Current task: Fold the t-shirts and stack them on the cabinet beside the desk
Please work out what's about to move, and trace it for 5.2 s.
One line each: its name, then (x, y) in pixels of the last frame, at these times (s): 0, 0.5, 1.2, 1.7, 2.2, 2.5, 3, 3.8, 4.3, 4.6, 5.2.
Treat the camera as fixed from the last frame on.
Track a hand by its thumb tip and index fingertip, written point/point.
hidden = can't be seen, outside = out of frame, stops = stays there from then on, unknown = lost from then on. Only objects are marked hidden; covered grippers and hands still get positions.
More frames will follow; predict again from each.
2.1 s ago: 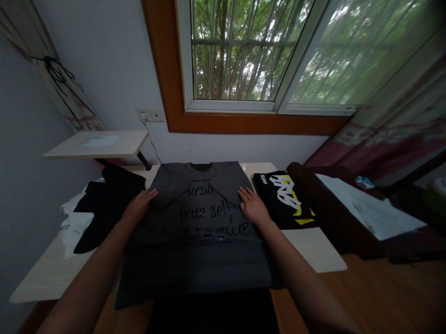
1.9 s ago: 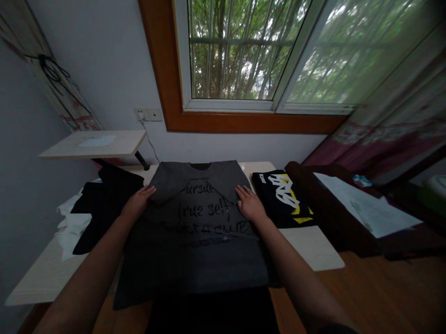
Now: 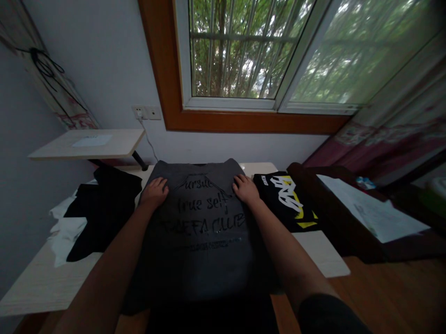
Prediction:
left hand: (167, 187)/(167, 180) (166, 184)/(168, 176) (158, 206)/(160, 196) (155, 208)/(157, 200) (152, 209)/(156, 201) (154, 206)/(157, 197) (154, 202)/(156, 195) (155, 196)/(159, 194) (156, 189)/(159, 188) (157, 188)/(160, 187) (154, 201)/(156, 192)
right hand: (234, 184)/(235, 177) (232, 180)/(233, 173) (238, 193)/(238, 184) (241, 200)/(241, 190) (246, 211)/(245, 201) (243, 203)/(242, 194) (241, 198)/(241, 190) (238, 192)/(239, 185) (235, 186)/(237, 181) (235, 185)/(237, 180) (238, 189)/(239, 181)

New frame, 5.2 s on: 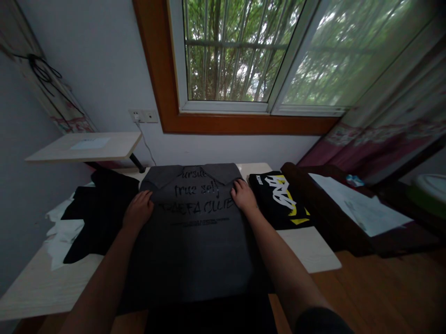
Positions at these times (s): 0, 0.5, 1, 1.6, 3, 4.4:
left hand: (151, 202)/(153, 193) (153, 201)/(154, 193) (156, 193)/(158, 185) (155, 195)/(157, 186) (129, 234)/(125, 227) (126, 245)/(127, 229)
right hand: (233, 189)/(235, 181) (233, 186)/(235, 179) (232, 183)/(235, 177) (232, 183)/(234, 177) (256, 227)/(252, 217) (260, 228)/(264, 218)

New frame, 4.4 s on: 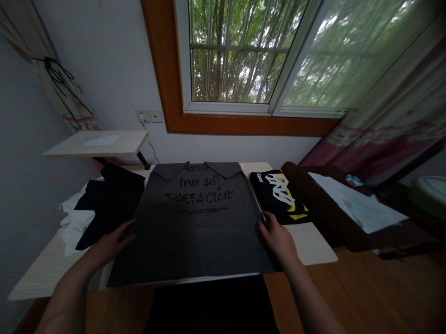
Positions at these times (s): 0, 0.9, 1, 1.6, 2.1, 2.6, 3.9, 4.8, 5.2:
dark gray t-shirt with black lettering: (197, 221) (197, 220) (196, 220) (185, 219) (185, 219) (182, 217) (170, 219) (176, 223) (201, 227)
left hand: (134, 235)/(134, 221) (136, 223)/(135, 210) (146, 220)/(147, 211) (215, 229)/(213, 213) (214, 227)/(216, 219) (205, 228)/(208, 222) (130, 250)/(130, 254) (151, 230)/(153, 217) (173, 257)/(179, 236)
right hand: (260, 222)/(264, 214) (258, 223)/(254, 217) (255, 220)/(251, 216) (231, 203)/(228, 204) (249, 196)/(244, 193) (240, 174)/(240, 170) (183, 164)/(179, 159) (206, 204)/(204, 194) (229, 215)/(227, 213)

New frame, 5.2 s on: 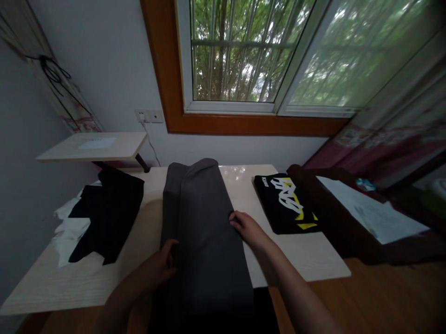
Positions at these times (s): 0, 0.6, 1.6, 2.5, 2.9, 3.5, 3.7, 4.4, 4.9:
left hand: (172, 271)/(179, 246) (184, 222)/(181, 214) (189, 228)/(188, 221) (196, 210)/(197, 208) (194, 210)/(195, 209) (194, 211)/(195, 209) (194, 212)/(195, 210) (194, 212)/(195, 211) (192, 209)/(190, 206)
right hand: (233, 223)/(230, 221) (239, 216)/(236, 205) (243, 229)/(242, 227) (220, 177)/(218, 170) (217, 174)/(214, 171) (216, 182)/(211, 171) (217, 176)/(212, 167) (220, 175)/(215, 175) (214, 168)/(210, 167)

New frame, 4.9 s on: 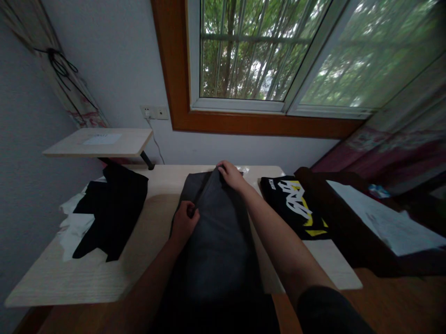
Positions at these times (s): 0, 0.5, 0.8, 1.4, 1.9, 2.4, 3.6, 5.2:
dark gray t-shirt with black lettering: (214, 239) (209, 240) (205, 240) (206, 237) (208, 237) (208, 247) (209, 247) (205, 242)
left hand: (197, 210)/(194, 206) (183, 212)/(179, 205) (181, 214)/(178, 206) (177, 214)/(178, 204) (181, 212)/(178, 201) (178, 236)/(176, 229) (187, 194)/(185, 188) (183, 201)/(178, 188)
right hand: (220, 168)/(216, 167) (193, 168)/(193, 162) (191, 175)/(190, 169) (203, 177)/(203, 169) (230, 198)/(228, 191) (235, 221)/(231, 215) (226, 187)/(227, 185) (233, 190)/(228, 190)

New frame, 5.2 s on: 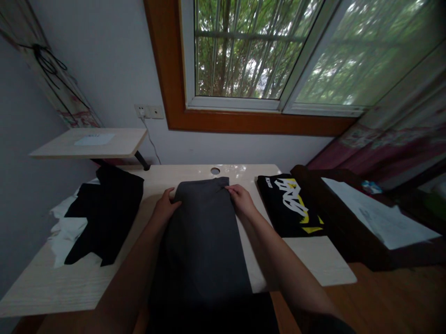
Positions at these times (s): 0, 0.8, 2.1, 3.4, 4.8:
dark gray t-shirt with black lettering: (202, 243) (196, 238) (199, 233) (204, 232) (205, 234)
left hand: (180, 202)/(174, 188) (173, 191)/(165, 182) (180, 182)/(172, 175) (180, 182)/(174, 177) (180, 204)/(175, 189)

